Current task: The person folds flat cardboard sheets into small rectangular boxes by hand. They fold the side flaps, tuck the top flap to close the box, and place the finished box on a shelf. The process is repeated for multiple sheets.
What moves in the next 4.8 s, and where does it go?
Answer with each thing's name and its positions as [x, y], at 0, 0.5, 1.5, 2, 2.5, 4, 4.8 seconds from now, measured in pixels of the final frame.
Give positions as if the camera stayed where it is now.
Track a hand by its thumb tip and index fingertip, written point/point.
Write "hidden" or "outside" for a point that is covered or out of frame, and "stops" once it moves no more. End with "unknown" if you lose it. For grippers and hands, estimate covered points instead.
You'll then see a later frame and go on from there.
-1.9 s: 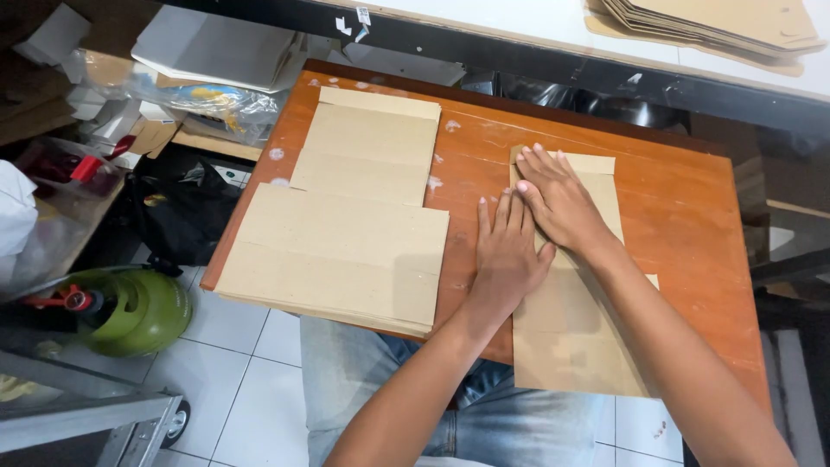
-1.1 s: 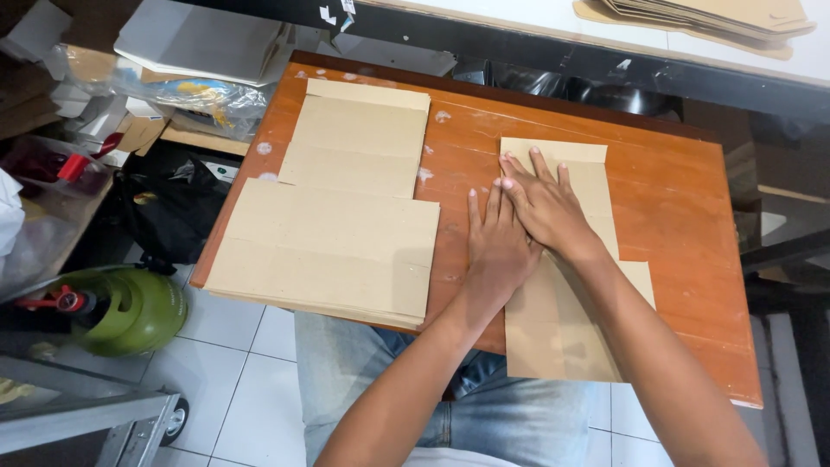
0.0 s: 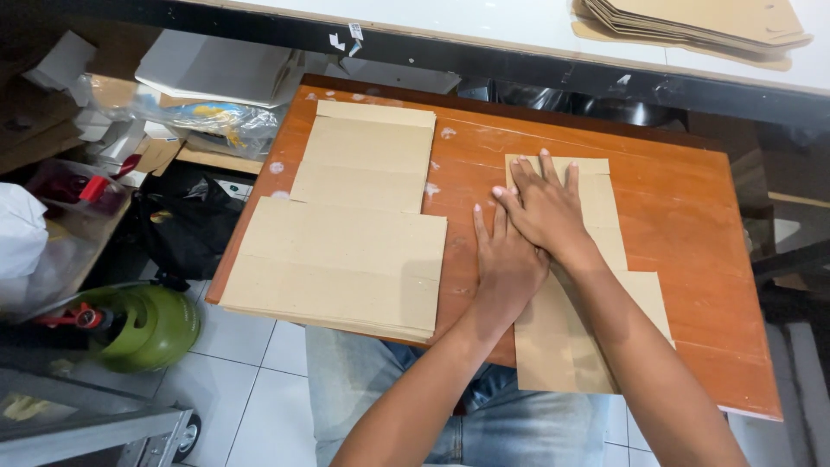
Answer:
left hand: [544, 245]/[535, 201] [547, 246]/[536, 204] [573, 174]/[566, 149] [588, 187]/[582, 164] [573, 186]/[575, 161] [555, 170]/[560, 166] [575, 185]/[577, 173]
right hand: [493, 190]/[512, 165] [486, 190]/[514, 166] [584, 196]/[613, 164] [584, 188]/[586, 163] [569, 186]/[581, 169] [591, 205]/[616, 172] [564, 223]/[569, 199]

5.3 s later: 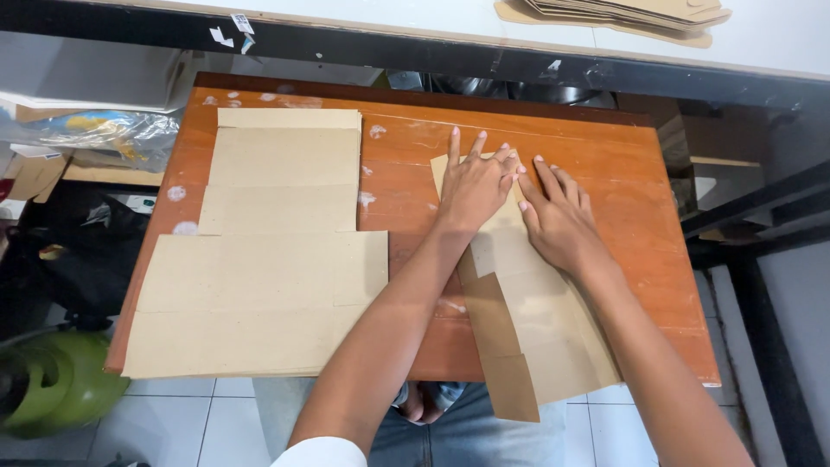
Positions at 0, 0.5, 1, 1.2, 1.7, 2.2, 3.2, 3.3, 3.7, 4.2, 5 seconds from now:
brown cardboard box blank: [521, 272] [520, 269] [515, 271] [512, 272] [511, 271] [508, 271] [508, 272] [507, 269] [503, 269] [497, 267] [490, 267]
left hand: [515, 176]/[514, 159] [507, 174]/[516, 155] [535, 209]/[536, 209] [533, 213]/[533, 207] [521, 219]/[516, 219] [523, 221]/[526, 214] [514, 220]/[519, 209] [515, 217]/[537, 207] [532, 262]/[534, 233] [537, 260]/[530, 241] [522, 268]/[532, 246]
right hand: [524, 205]/[517, 174] [533, 256]/[536, 227] [527, 259]/[573, 193] [534, 249]/[592, 179] [541, 266]/[523, 235] [542, 256]/[538, 229] [536, 297]/[574, 258] [536, 297]/[601, 259] [528, 302]/[606, 237] [541, 306]/[539, 281] [529, 294]/[540, 255]

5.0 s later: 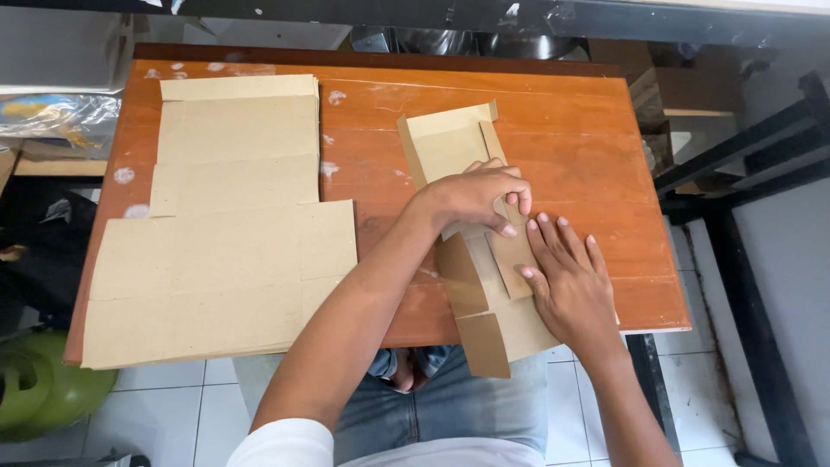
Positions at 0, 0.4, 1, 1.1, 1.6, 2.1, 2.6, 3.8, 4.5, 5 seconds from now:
brown cardboard box blank: [480, 240] [480, 238] [495, 236] [501, 235] [503, 242] [487, 221] [489, 213] [492, 256] [498, 231] [508, 224]
left hand: [512, 239]/[521, 216] [510, 235]/[519, 216] [529, 216]/[536, 211] [554, 169]/[563, 141] [527, 380]/[520, 285] [508, 345]/[523, 292] [518, 337]/[518, 286] [430, 330]/[502, 300] [450, 294]/[428, 218] [448, 266]/[427, 175]
right hand: [520, 265]/[530, 225] [545, 317]/[541, 274] [574, 338]/[594, 278] [582, 335]/[590, 291] [614, 315]/[695, 307] [530, 345]/[522, 315] [542, 331]/[541, 289] [545, 386]/[539, 267] [559, 267]/[559, 221] [576, 277]/[561, 205]

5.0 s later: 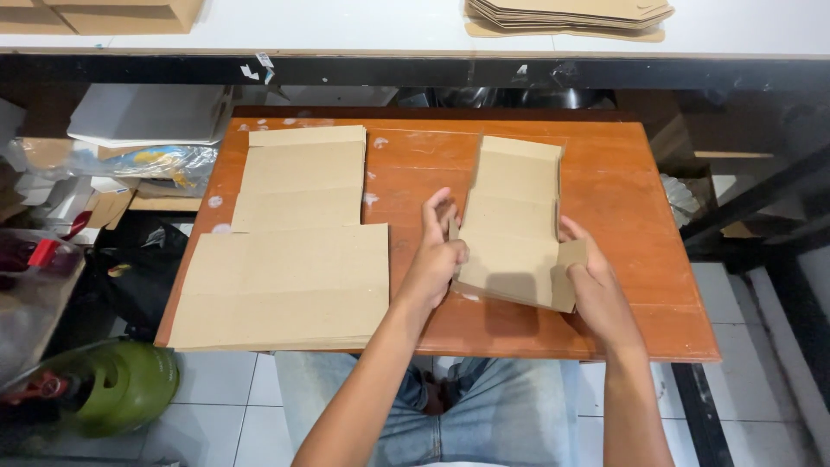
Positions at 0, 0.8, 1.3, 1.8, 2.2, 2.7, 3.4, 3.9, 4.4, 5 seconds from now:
brown cardboard box blank: [514, 227] [526, 224] [539, 226] [542, 258] [546, 271] [546, 272] [541, 275] [530, 279] stops
left hand: [463, 260]/[448, 189] [485, 267]/[447, 191] [496, 257]/[455, 201] [489, 262]/[474, 210] [480, 259]/[492, 246] [482, 262]/[488, 248] [493, 278]/[488, 252] [480, 298]/[462, 268] [479, 277]/[462, 266] [469, 261]/[473, 236]
right hand: [572, 271]/[560, 213] [560, 276]/[590, 211] [566, 265]/[601, 213] [586, 247]/[613, 207] [590, 256]/[602, 263] [621, 250]/[638, 236] [596, 256]/[645, 234] [618, 293]/[635, 262] [594, 277]/[614, 267] [674, 318]/[621, 247]

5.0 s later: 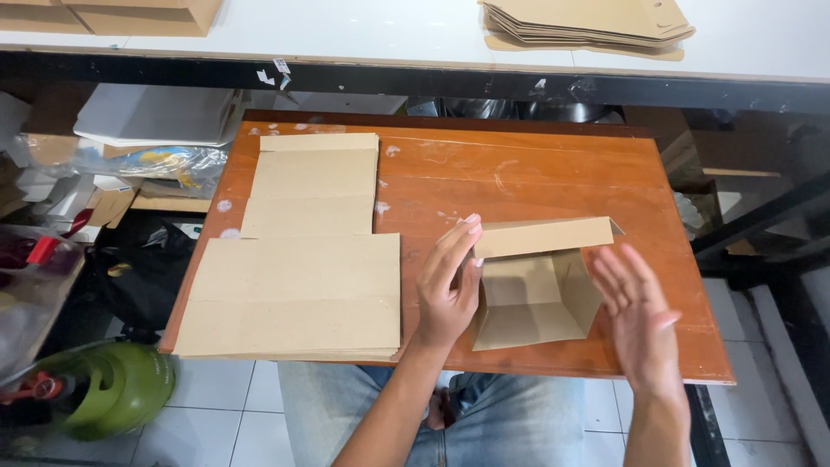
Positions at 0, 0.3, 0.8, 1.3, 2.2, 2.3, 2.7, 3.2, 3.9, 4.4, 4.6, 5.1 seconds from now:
brown cardboard box blank: [536, 276] [538, 270] [536, 261] [527, 266] [514, 260] [516, 260] [515, 256] [514, 265] [517, 277] [530, 275] [529, 280] [528, 289]
left hand: [473, 256]/[478, 231] [475, 256]/[478, 229] [487, 266]/[488, 242] [478, 303]/[487, 288] [460, 217]/[468, 178] [458, 214]/[468, 171] [453, 199]/[468, 159] [452, 221]/[461, 177] [496, 375]/[453, 268] [495, 320]/[463, 259] [496, 311]/[460, 250] [477, 320]/[469, 259]
right hand: [676, 316]/[623, 248] [585, 293]/[585, 255] [579, 266]/[576, 250] [586, 267]/[581, 237] [570, 262]/[576, 224] [574, 253]/[581, 217] [586, 221]/[583, 198] [586, 235]/[585, 195] [577, 246]/[581, 219] [591, 289]/[592, 262] [593, 312]/[590, 286] [588, 336]/[588, 314]

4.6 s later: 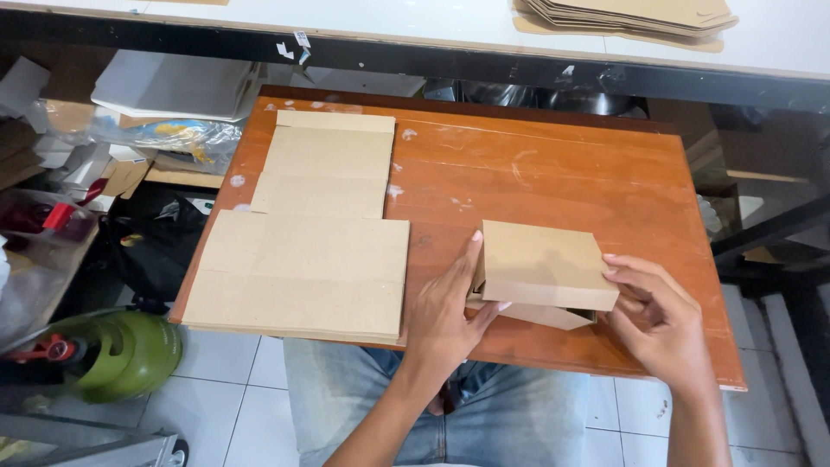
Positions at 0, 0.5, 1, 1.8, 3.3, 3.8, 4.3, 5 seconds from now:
brown cardboard box blank: [543, 270] [542, 279] [540, 278] [539, 278] [537, 275] [539, 270] [536, 265] outside
left hand: [508, 299]/[476, 235] [487, 308]/[483, 246] [474, 303]/[486, 258] [472, 318]/[485, 277] [489, 309]/[481, 277] [485, 303]/[495, 211] [485, 303]/[518, 234] [310, 251]/[309, 230]
right hand: [606, 306]/[605, 279] [600, 330]/[601, 307] [595, 326]/[605, 304] [595, 328]/[605, 303] [581, 338]/[598, 304] [581, 322]/[595, 308] [573, 313]/[563, 248] outside

